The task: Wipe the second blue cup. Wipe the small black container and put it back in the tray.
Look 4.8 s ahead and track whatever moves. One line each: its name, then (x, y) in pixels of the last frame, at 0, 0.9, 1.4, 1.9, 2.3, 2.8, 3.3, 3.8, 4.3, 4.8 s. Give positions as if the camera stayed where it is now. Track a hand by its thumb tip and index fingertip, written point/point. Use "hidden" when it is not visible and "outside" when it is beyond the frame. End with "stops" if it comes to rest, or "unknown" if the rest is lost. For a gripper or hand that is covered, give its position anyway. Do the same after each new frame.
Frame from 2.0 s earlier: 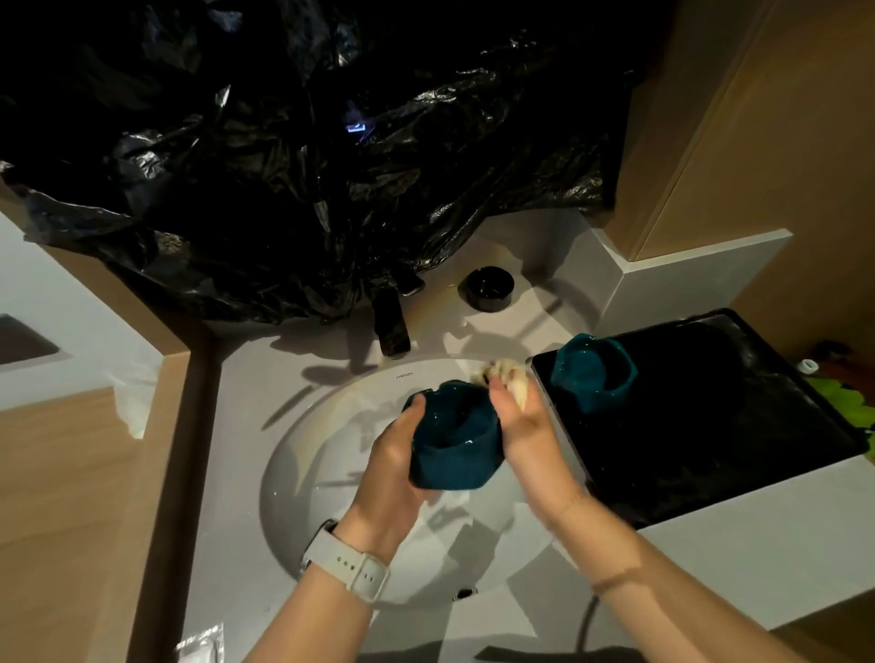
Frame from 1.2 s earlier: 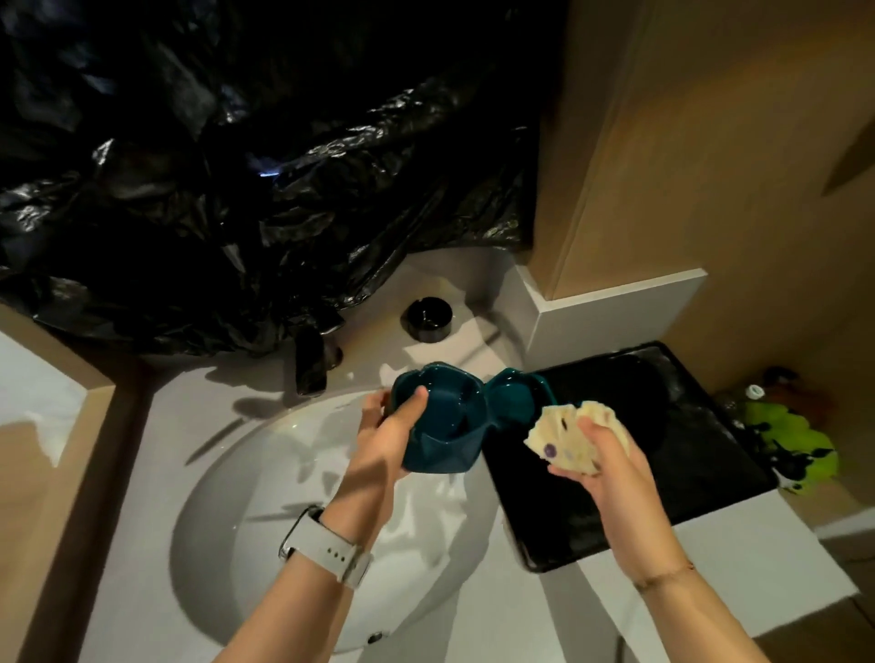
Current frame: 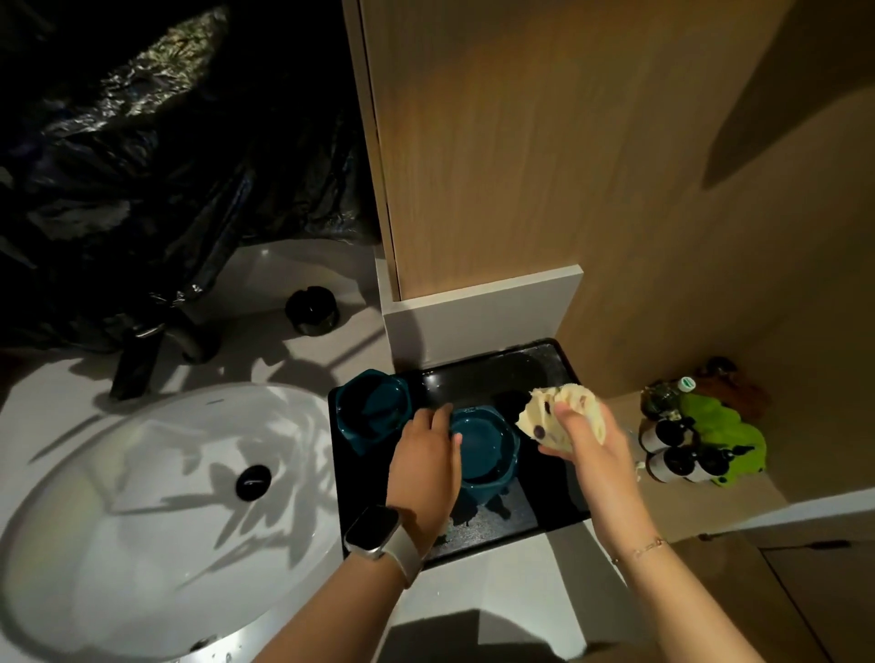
teal faceted cup: (481, 451) (462, 389) (478, 394) stops
small round black container: (312, 310) (312, 310) (312, 309) (304, 323) (197, 439) (129, 467) (127, 490) (122, 486) (137, 483) (131, 460)
pale yellow patterned cloth: (561, 416) (529, 383) (382, 347) (339, 379) (271, 434) (203, 486) (112, 486) (78, 502) (118, 490) (115, 459)
left hand: (460, 429)/(451, 399) (461, 416)/(462, 405) (300, 313)/(277, 333) (284, 334)/(283, 322) (174, 449)/(177, 428) (113, 505)/(111, 453) (82, 505)/(129, 489) (86, 494)/(113, 485) (109, 489)/(122, 487) (89, 466)/(122, 456)
right hand: (556, 399)/(555, 394) (529, 366)/(525, 360) (374, 342)/(367, 333) (325, 396)/(323, 364) (257, 447)/(251, 419) (181, 494)/(199, 457) (103, 502)/(100, 474) (89, 496)/(80, 514) (145, 483)/(124, 506) (123, 465)/(96, 488)

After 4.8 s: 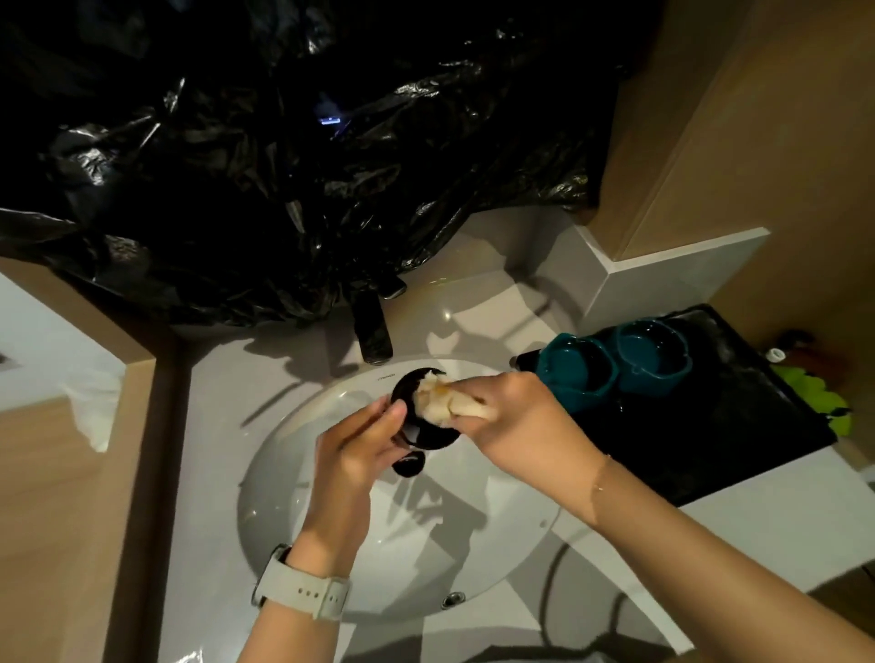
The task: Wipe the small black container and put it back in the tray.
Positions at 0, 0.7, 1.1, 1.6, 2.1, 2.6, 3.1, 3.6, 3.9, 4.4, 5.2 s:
small round black container: (422, 410) (452, 438) (443, 436) (452, 431) (452, 443) (451, 452) (460, 457) (467, 463) (492, 475) (493, 446) (487, 447)
pale yellow patterned cloth: (446, 401) (499, 407) (487, 434) (491, 435) (482, 441) (479, 449) (477, 489) (494, 473) (523, 465) (513, 429) (503, 475)
left hand: (402, 413)/(419, 406) (449, 450)/(438, 421) (448, 446)/(432, 423) (451, 441)/(436, 416) (455, 460)/(440, 430) (448, 446)/(457, 429) (464, 461)/(452, 420) (470, 464)/(450, 414) (489, 487)/(483, 487) (477, 434)/(492, 447) (451, 435)/(489, 431)
right hand: (449, 407)/(439, 427) (491, 411)/(480, 383) (488, 417)/(467, 399) (500, 426)/(501, 396) (470, 417)/(473, 452) (466, 435)/(469, 447) (476, 481)/(467, 452) (494, 471)/(476, 468) (503, 459)/(503, 470) (494, 441)/(498, 419) (501, 474)/(497, 464)

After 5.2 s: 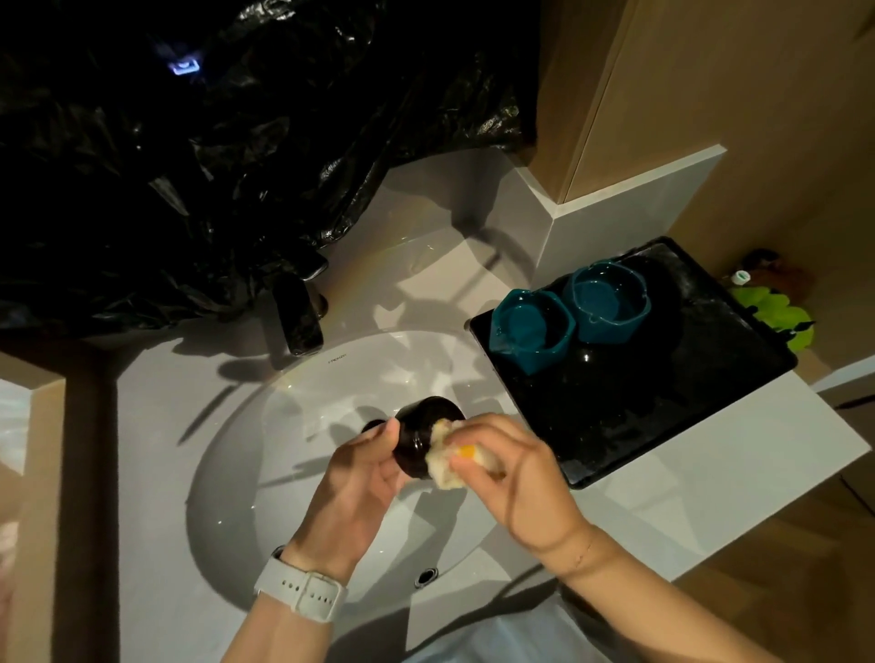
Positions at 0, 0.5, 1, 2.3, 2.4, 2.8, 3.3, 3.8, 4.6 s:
small round black container: (427, 435) (432, 428) (424, 410) (450, 449) (438, 457) (430, 460) (425, 407) (433, 405) (433, 416)
pale yellow patterned cloth: (454, 455) (469, 427) (502, 442) (449, 400) (441, 421) (434, 410) (439, 477) (486, 453) (468, 420)
left hand: (394, 421)/(435, 411) (401, 416)/(440, 403) (387, 403)/(413, 396) (432, 428)/(449, 434) (421, 436)/(438, 443) (410, 454)/(427, 450) (395, 414)/(417, 412) (413, 444)/(442, 431) (409, 424)/(424, 395)
right hand: (451, 456)/(447, 444) (469, 422)/(464, 413) (496, 440)/(494, 416) (445, 385)/(438, 378) (436, 409)/(429, 404) (434, 404)/(428, 408) (444, 463)/(436, 455) (457, 381)/(460, 416) (466, 427)/(461, 395)

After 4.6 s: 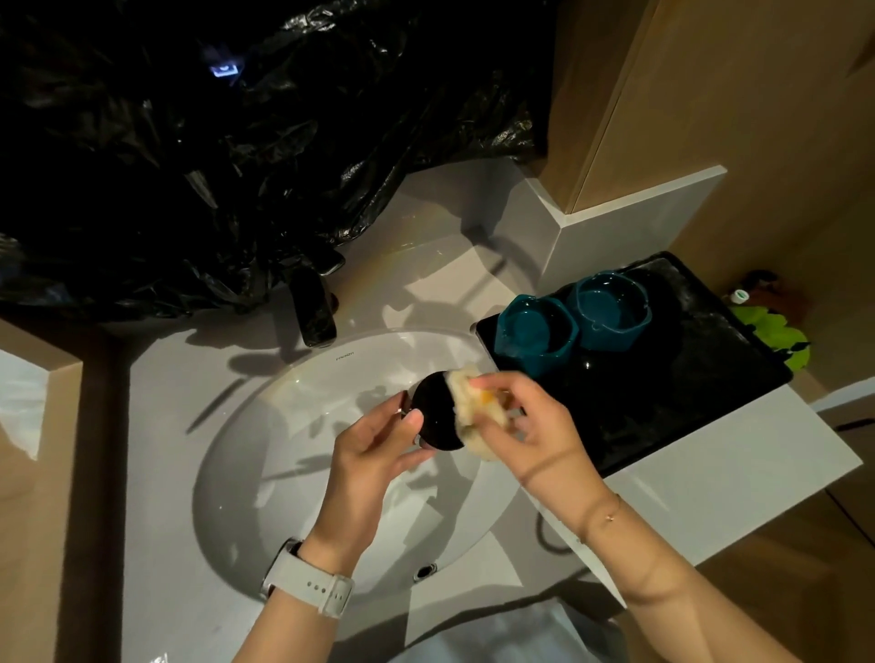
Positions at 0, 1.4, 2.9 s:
small round black container: (440, 410) (444, 423) (510, 401)
pale yellow patterned cloth: (477, 409) (445, 420) (435, 247)
left hand: (417, 416)/(432, 390) (427, 422)/(442, 416) (477, 405)/(476, 396)
right hand: (472, 421)/(468, 390) (457, 423)/(433, 420) (535, 388)/(558, 417)

